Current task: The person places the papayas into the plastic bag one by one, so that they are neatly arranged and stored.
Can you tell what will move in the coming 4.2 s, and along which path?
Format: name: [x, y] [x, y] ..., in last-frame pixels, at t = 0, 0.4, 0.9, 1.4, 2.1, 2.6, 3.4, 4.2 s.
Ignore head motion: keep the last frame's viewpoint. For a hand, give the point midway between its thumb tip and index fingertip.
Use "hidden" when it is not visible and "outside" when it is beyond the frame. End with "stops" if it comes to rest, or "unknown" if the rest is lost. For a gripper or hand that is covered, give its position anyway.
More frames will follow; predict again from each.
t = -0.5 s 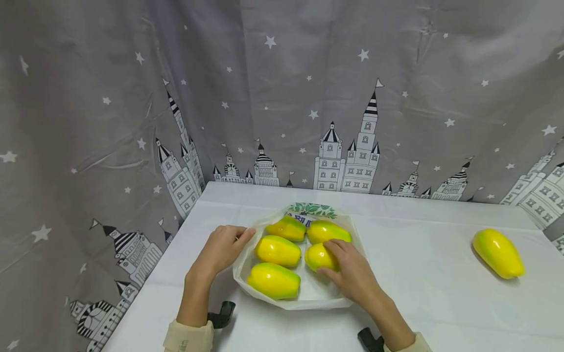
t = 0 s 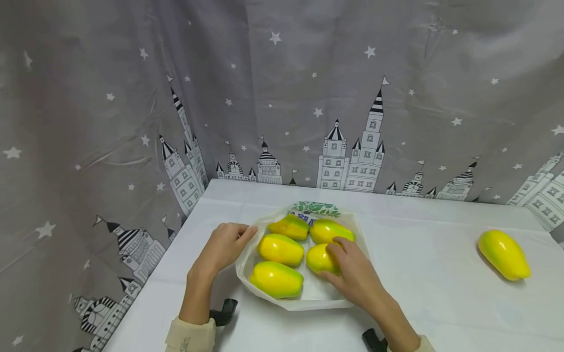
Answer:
right hand: [312, 261] [318, 260] [318, 259] [317, 255] [343, 240] [364, 234] [424, 235] [476, 239]

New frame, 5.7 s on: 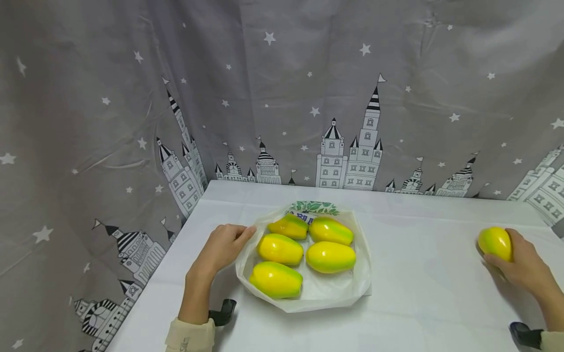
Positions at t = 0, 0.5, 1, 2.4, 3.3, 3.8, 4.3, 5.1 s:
yellow-green papaya: [498, 246] [498, 248] [486, 247] [409, 244] [359, 265] [332, 269] [325, 274] [322, 284]
right hand: [485, 242] [484, 241] [473, 239] [394, 243] [347, 265] [319, 271] [316, 275] [314, 287]

